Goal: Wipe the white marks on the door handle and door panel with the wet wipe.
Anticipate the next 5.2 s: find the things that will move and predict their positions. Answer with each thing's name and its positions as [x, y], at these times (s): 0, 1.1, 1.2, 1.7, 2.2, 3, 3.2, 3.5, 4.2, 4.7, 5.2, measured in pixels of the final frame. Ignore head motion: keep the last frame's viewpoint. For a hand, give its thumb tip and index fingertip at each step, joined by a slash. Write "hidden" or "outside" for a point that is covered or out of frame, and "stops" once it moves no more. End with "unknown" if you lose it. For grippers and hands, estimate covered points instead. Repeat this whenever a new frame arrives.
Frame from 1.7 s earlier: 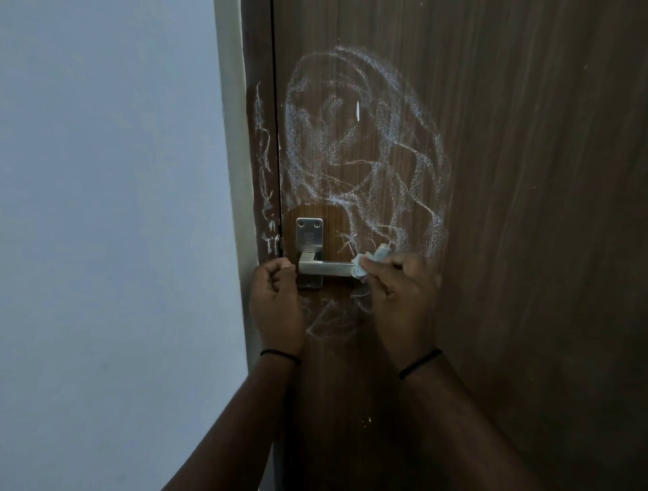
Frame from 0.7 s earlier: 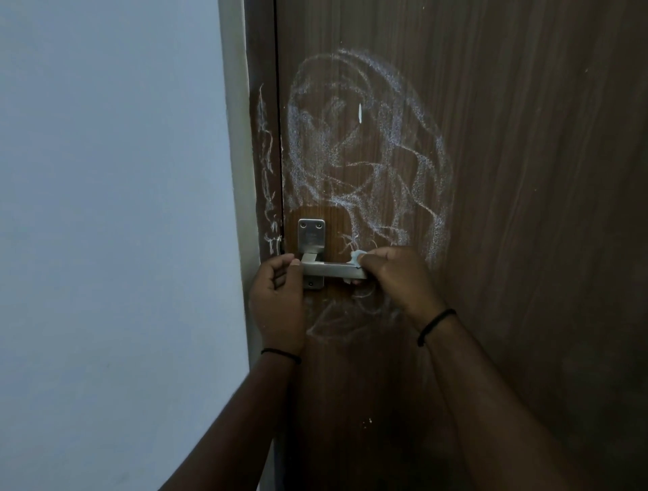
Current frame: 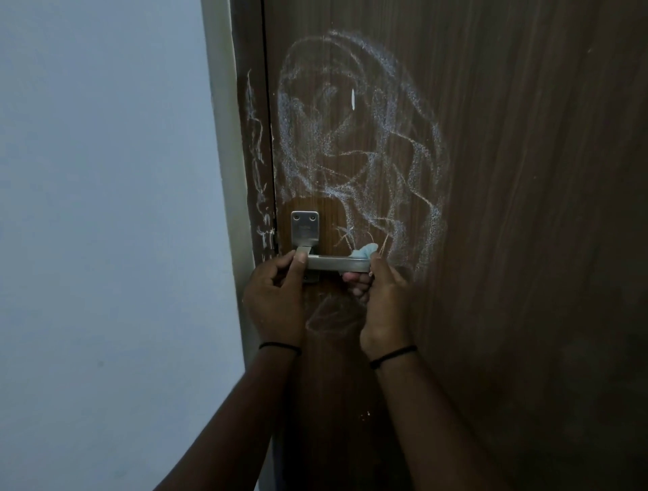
light blue wet wipe: [366, 252] [333, 242] [330, 243] [328, 244] [321, 260] [310, 289] [293, 283] [292, 279] [300, 204] [317, 206] [283, 208]
left hand: [297, 254]/[294, 248] [297, 257]/[293, 244] [298, 256]/[295, 246] [297, 258]/[294, 249] [297, 258]/[295, 251] [287, 283]/[297, 289] [286, 281]/[295, 282] [287, 273]/[287, 267] [296, 199]/[297, 194] [307, 206]/[315, 186] [264, 217]/[278, 206]
right hand: [373, 255]/[356, 255] [335, 267]/[336, 258] [328, 267]/[331, 257] [318, 268]/[321, 264] [316, 275]/[318, 279] [303, 294]/[293, 297] [294, 288]/[285, 287] [301, 293]/[295, 289] [327, 263]/[322, 258] [328, 225]/[322, 202] [295, 211]/[299, 214]

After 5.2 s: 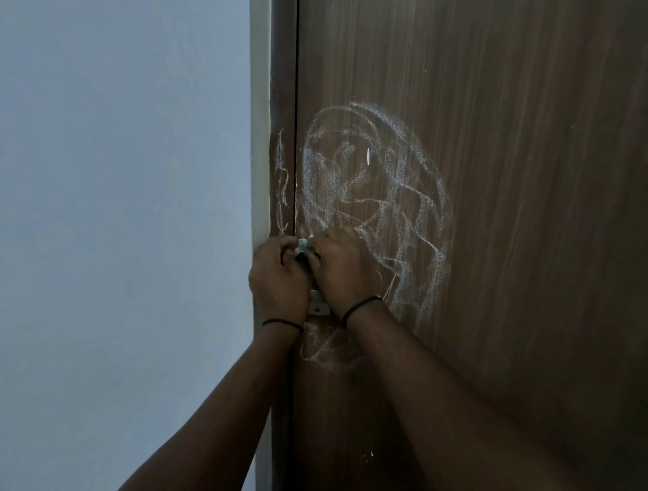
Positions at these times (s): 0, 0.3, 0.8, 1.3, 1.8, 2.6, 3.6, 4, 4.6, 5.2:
light blue wet wipe: [302, 246] [317, 244] [330, 243] [323, 245] [306, 272] [319, 257] [309, 297] [336, 291] [366, 317] [368, 301]
left hand: [284, 254]/[297, 244] [289, 258]/[297, 242] [290, 266]/[298, 254] [291, 272]/[299, 258] [282, 266]/[293, 255] [278, 268]/[296, 264] [281, 275]/[299, 271] [280, 276]/[294, 269] [286, 284]/[299, 281] [328, 296]/[324, 277]
right hand: [311, 249]/[315, 252] [330, 245]/[334, 255] [334, 256]/[338, 263] [331, 259]/[327, 255] [324, 276]/[309, 279] [323, 273]/[304, 274] [311, 291]/[313, 294] [322, 300]/[328, 288] [355, 300]/[353, 291] [354, 316]/[368, 285]

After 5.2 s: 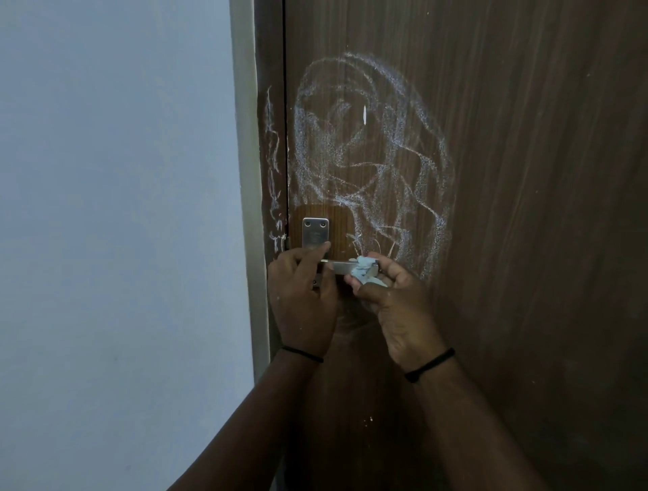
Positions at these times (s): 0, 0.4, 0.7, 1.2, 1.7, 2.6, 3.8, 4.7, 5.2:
light blue wet wipe: [367, 270] [360, 265] [356, 276] [351, 290] [315, 283] [330, 292] [308, 285] [335, 301] [352, 237]
left hand: [325, 266]/[321, 246] [318, 266]/[312, 251] [314, 264]/[309, 253] [303, 264]/[298, 260] [308, 279]/[306, 267] [311, 294]/[309, 289] [296, 278]/[299, 251] [323, 302]/[332, 297] [301, 259]/[305, 239]
right hand: [352, 286]/[366, 254] [357, 258]/[355, 266] [347, 266]/[342, 261] [357, 285]/[364, 280] [326, 279]/[319, 273] [342, 294]/[345, 285] [317, 289]/[314, 286] [333, 301]/[335, 294] [362, 243]/[362, 229]

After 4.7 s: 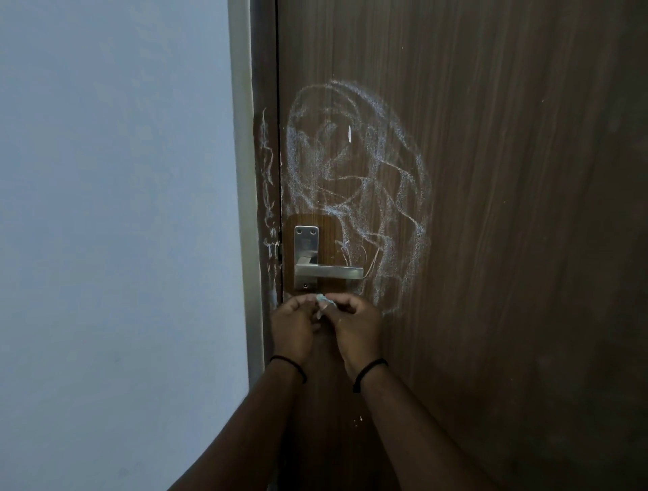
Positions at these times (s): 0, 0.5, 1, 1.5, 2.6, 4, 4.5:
light blue wet wipe: [324, 303] [338, 242] [313, 216] [304, 218] [295, 186] [270, 202] [284, 172]
left hand: [313, 304]/[321, 299] [292, 262]/[296, 245] [309, 260]/[302, 233] [307, 263]/[301, 239] [308, 260]/[302, 239] [313, 247]/[312, 222] [314, 243]/[315, 230]
right hand: [323, 303]/[324, 297] [347, 248]/[347, 235] [328, 221]/[321, 219] [321, 217]/[315, 218] [311, 181]/[303, 181] [273, 198]/[271, 197] [296, 173]/[292, 171]

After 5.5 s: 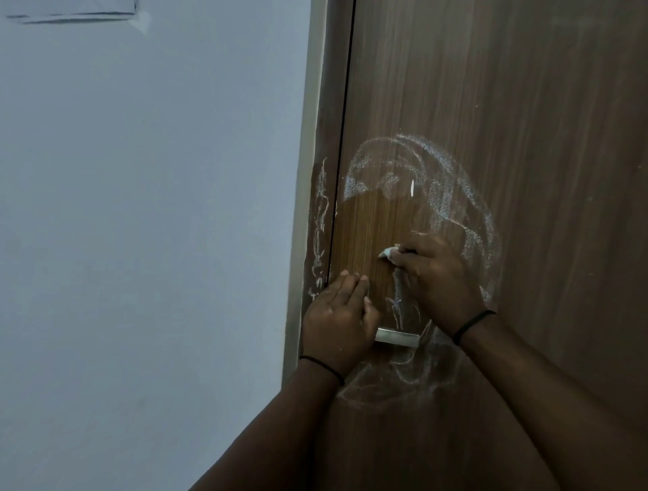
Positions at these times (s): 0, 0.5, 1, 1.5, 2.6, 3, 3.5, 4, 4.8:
light blue wet wipe: [390, 253] [388, 287] [401, 272] [405, 261] [387, 188] [339, 203] [346, 204] [373, 156] [394, 161]
left hand: [366, 300]/[364, 282] [365, 299]/[364, 282] [364, 298]/[363, 282] [365, 300]/[363, 283] [378, 293]/[374, 257] [383, 295]/[379, 269] [379, 296]/[377, 264] [376, 295]/[373, 260] [376, 273]/[368, 235]
right hand: [402, 264]/[396, 255] [398, 294]/[390, 290] [413, 277]/[409, 273] [413, 269]/[412, 268] [389, 228]/[391, 192] [347, 238]/[345, 203] [357, 234]/[350, 200] [373, 197]/[376, 159] [398, 198]/[399, 163]

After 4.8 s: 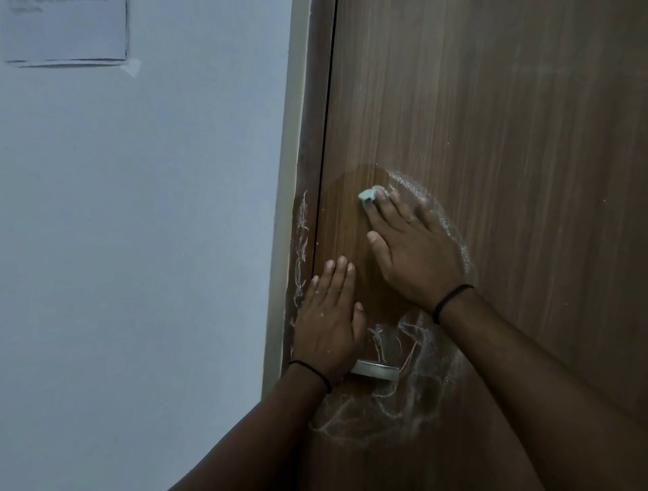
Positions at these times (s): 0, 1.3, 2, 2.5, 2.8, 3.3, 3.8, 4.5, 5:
light blue wet wipe: [371, 194] [405, 223] [420, 215] [417, 246] [453, 231] [429, 248] [438, 270] [472, 301] [468, 304]
left hand: [356, 304]/[348, 265] [361, 292]/[353, 253] [362, 292]/[352, 253] [364, 295]/[353, 254] [362, 298]/[352, 257] [363, 300]/[352, 258] stops
right hand: [374, 230]/[376, 196] [411, 264]/[408, 227] [406, 257]/[418, 220] [411, 291]/[418, 252] [435, 272]/[449, 237] [418, 289]/[426, 254] [427, 312]/[436, 277] [469, 344]/[471, 309] [457, 346]/[466, 310]

